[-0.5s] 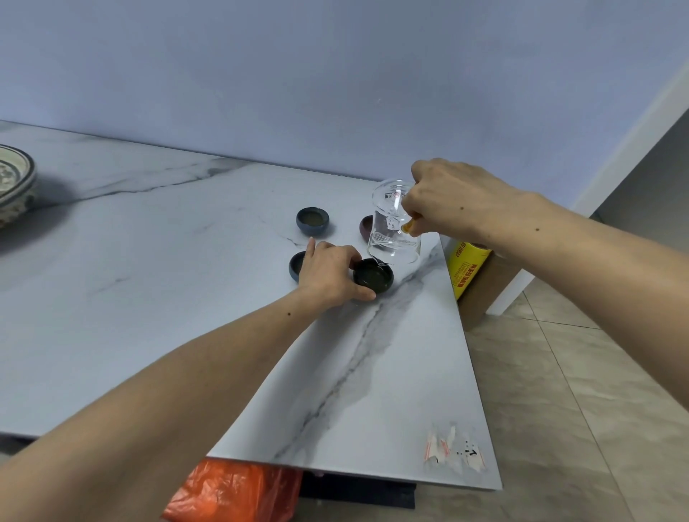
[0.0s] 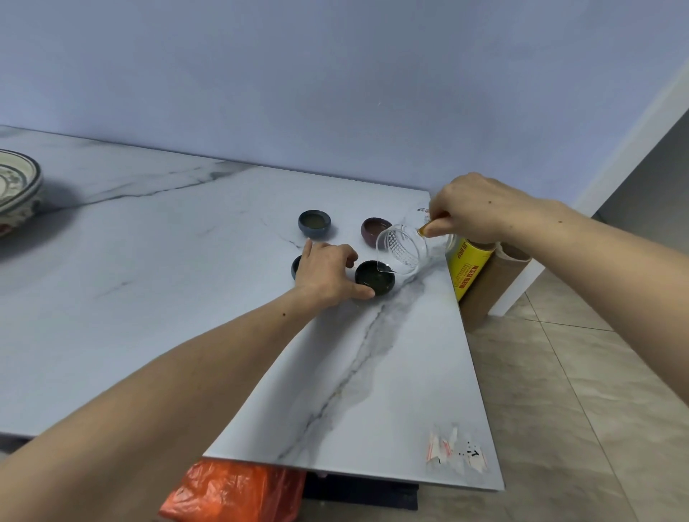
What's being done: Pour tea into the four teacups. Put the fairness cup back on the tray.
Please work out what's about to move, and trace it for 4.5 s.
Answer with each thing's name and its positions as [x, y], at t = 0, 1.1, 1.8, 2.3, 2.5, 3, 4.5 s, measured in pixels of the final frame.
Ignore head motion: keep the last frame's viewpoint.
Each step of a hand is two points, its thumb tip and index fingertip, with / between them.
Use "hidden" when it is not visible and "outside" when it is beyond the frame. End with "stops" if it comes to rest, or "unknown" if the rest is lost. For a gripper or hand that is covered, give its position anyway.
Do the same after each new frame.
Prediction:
glass fairness cup with yellow handle: [415, 246] [265, 113] outside outside outside outside outside
left hand: [373, 287]/[354, 256] [242, 167]/[237, 154] outside outside outside outside outside
right hand: [419, 232]/[448, 228] [292, 96]/[299, 123] outside outside outside outside outside

